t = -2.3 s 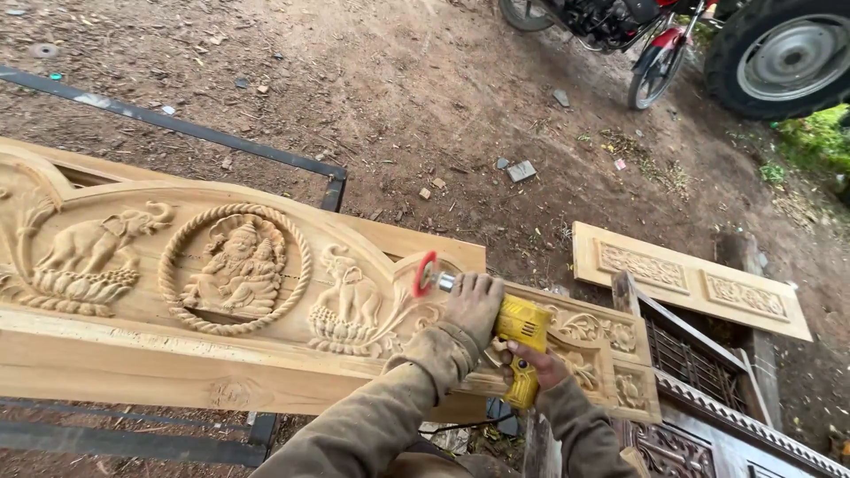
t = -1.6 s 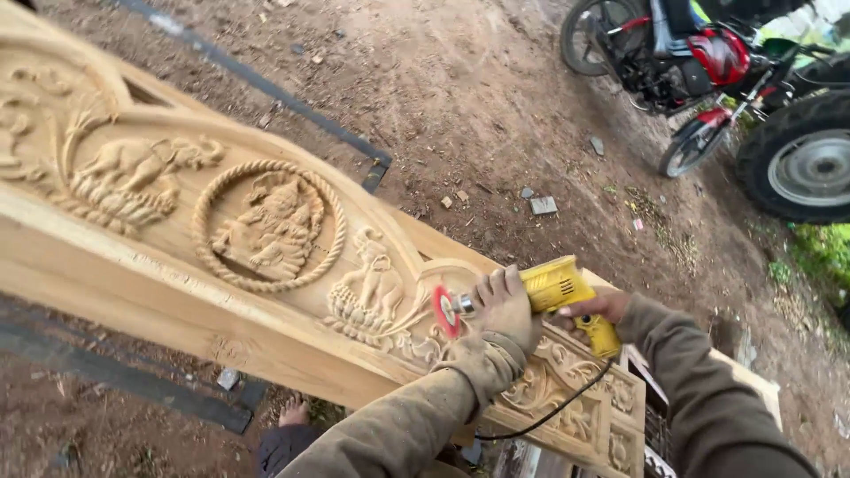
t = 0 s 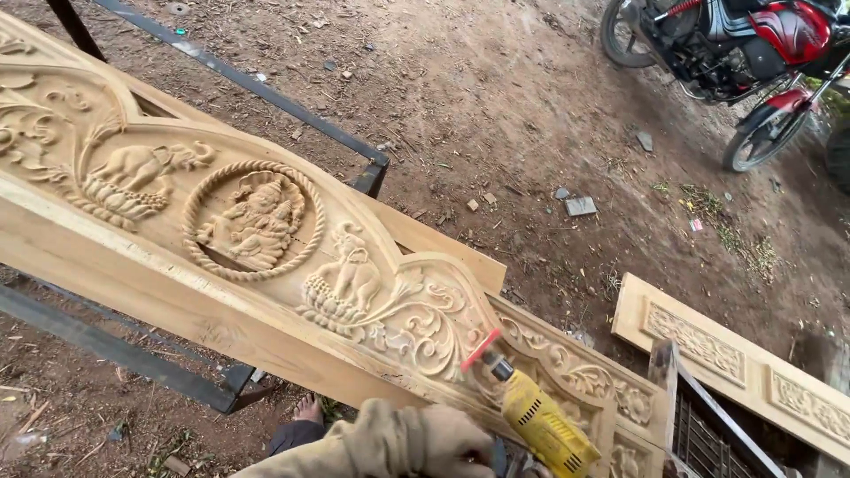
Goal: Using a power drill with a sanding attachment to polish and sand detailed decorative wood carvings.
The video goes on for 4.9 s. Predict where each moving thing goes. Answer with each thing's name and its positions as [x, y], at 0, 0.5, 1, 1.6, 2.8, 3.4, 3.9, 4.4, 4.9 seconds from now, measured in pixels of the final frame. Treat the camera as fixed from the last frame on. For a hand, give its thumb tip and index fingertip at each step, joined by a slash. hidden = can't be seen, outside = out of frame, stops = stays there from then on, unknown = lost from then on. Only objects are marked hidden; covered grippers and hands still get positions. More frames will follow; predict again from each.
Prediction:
yellow power drill with red sanding wheel: hidden [500, 406] [436, 384] [407, 318] [423, 327] [497, 400] [479, 388] [410, 353] [476, 390]
left hand: [489, 477]/[483, 468] [440, 424]/[437, 415] [432, 382]/[415, 377] [402, 298]/[378, 321] [417, 304]/[394, 320] [485, 394]/[496, 379] [478, 367]/[450, 378] [394, 343]/[376, 354] [473, 372]/[445, 387]

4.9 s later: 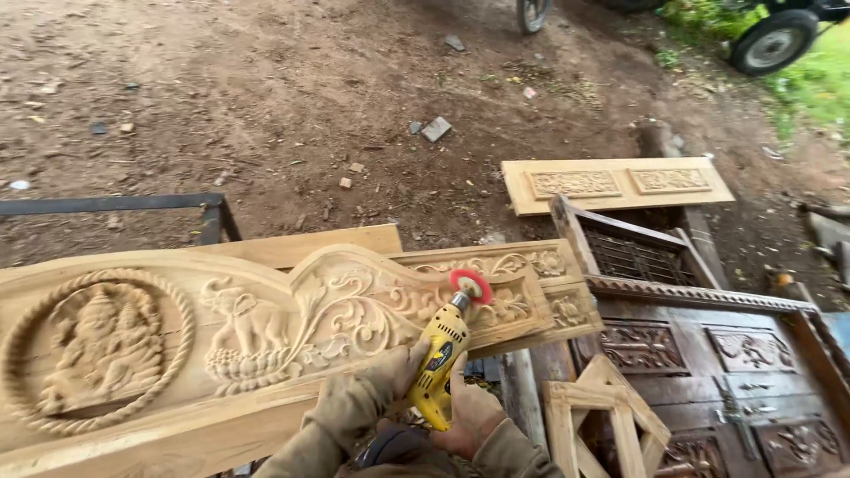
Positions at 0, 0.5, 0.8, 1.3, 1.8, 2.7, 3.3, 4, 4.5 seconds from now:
yellow power drill with red sanding wheel: [438, 353] [497, 328] [474, 323] [430, 331] [383, 395] [272, 452] outside [338, 466] outside
arched wooden panel carved with elephants and deity: [98, 351] [98, 351] [98, 351] [77, 379] [97, 393] [145, 369] stops
left hand: [427, 342]/[416, 368] [491, 311]/[471, 334] [464, 311]/[447, 333] [414, 342]/[415, 322] [379, 411]/[390, 397] [250, 456]/[288, 438] outside/[279, 477] [328, 442]/[362, 443] outside
right hand: [434, 434]/[471, 354] [485, 386]/[521, 327] [468, 388]/[487, 335] [440, 408]/[456, 326] [428, 430]/[419, 380] outside/[295, 429] outside/[295, 460] outside/[352, 445] outside

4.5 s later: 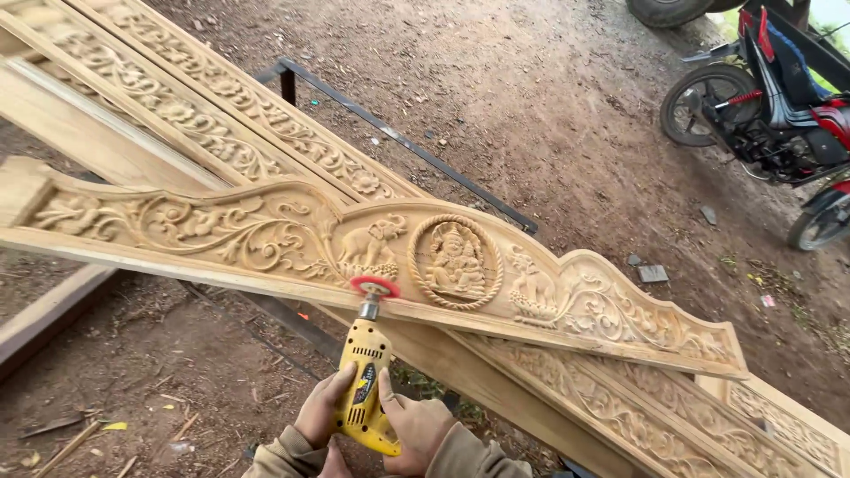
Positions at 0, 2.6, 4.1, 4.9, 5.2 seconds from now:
yellow power drill with red sanding wheel: [364, 373] hidden [699, 444] [684, 418] [680, 397]
arched wooden panel carved with elephants and deity: [454, 263] [454, 263] [454, 263] [480, 228] [474, 229]
right hand: [386, 459]/[387, 367] [516, 388]/[514, 358] [668, 466]/[729, 473] [660, 444]/[713, 443] [658, 425]/[707, 422]

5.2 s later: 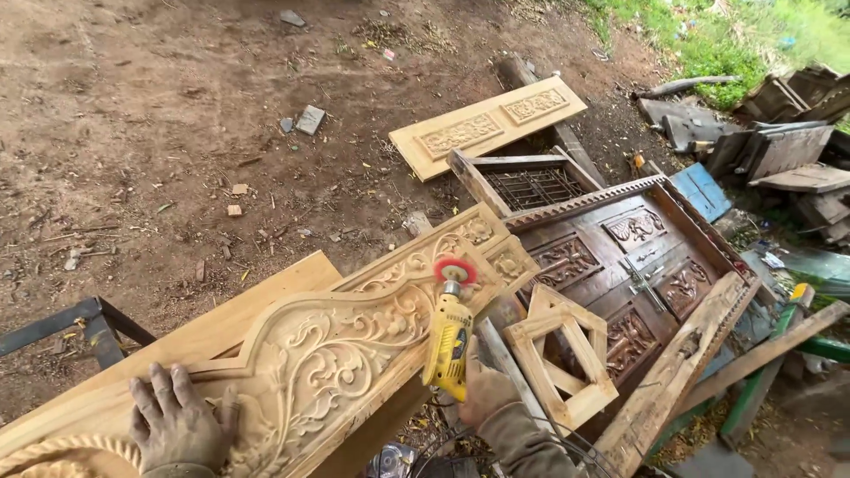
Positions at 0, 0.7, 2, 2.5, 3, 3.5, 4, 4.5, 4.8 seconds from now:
yellow power drill with red sanding wheel: [450, 339] [462, 320] [398, 430] [505, 355] [535, 357] [538, 353] [537, 326] [508, 338] [483, 341]
arched wooden panel carved with elephants and deity: [86, 458] [123, 422] [138, 426] outside stops
left hand: [235, 389]/[174, 362] [238, 391]/[180, 360] [240, 387]/[185, 357] [453, 399]/[449, 353] [599, 384]/[565, 343] [604, 384]/[567, 342] [590, 364]/[548, 332] [557, 377]/[515, 345] [532, 383]/[489, 350]
right hand: [459, 390]/[481, 338] [472, 371]/[491, 317] outside/[447, 442] [502, 420]/[496, 397] [523, 412]/[522, 372] [541, 381]/[515, 372] [533, 382]/[519, 356] [509, 387]/[495, 382] [484, 390]/[470, 377]

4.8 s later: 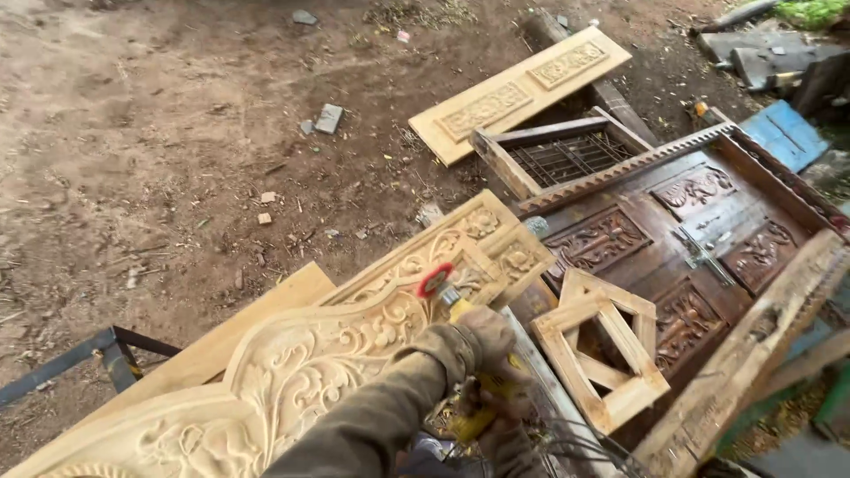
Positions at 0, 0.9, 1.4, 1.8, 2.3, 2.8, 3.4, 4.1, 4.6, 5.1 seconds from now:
yellow power drill with red sanding wheel: [481, 345] [432, 370] [425, 374] [396, 380] [431, 374] [441, 372] [428, 308] [421, 287] [414, 266] [416, 257]
left hand: [527, 393]/[486, 355] [470, 422]/[437, 378] [467, 430]/[426, 388] [443, 434]/[401, 394] [474, 433]/[438, 392] [492, 415]/[445, 383] [474, 290]/[437, 294] [431, 247]/[411, 265] [412, 238]/[399, 242] [404, 232]/[410, 239]
right hand: [483, 397]/[471, 382] [438, 426]/[428, 417] [432, 432]/[422, 428] [411, 440]/[400, 427] [441, 432]/[431, 417] [472, 416]/[461, 397] [463, 303]/[466, 286] [460, 301]/[458, 253] [440, 264]/[417, 228] [442, 246]/[414, 216]

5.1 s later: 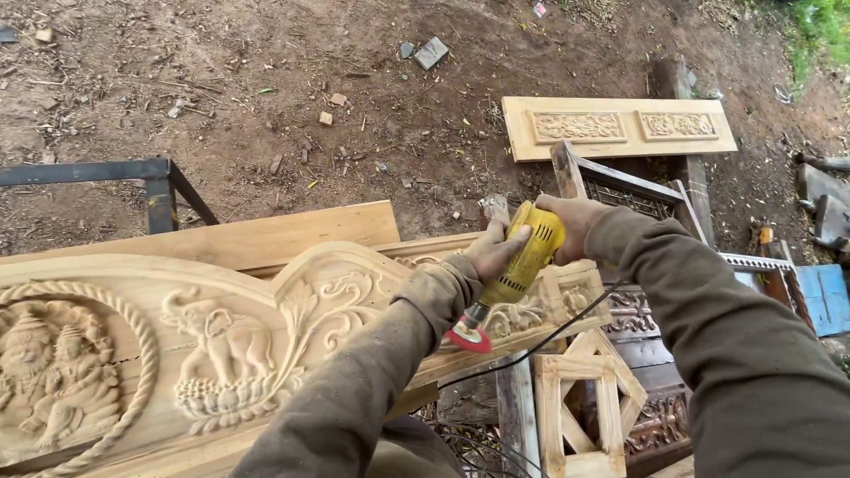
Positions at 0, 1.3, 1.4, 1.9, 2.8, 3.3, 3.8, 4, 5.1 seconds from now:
yellow power drill with red sanding wheel: [521, 256] [544, 266] [536, 259] [538, 268] [569, 287] [629, 338] [535, 380] [505, 387] [513, 393]
left hand: [526, 229]/[517, 233] [555, 237]/[539, 245] [551, 233]/[538, 246] [546, 241]/[531, 248] [583, 266]/[568, 257] [634, 361]/[652, 323] [572, 431]/[571, 406] [547, 424]/[515, 399] [548, 427]/[533, 405]
right hand: [556, 260]/[539, 216] [565, 280]/[560, 233] [565, 279]/[559, 233] [564, 279]/[561, 230] [587, 302]/[598, 255] [611, 356]/[651, 344] unknown

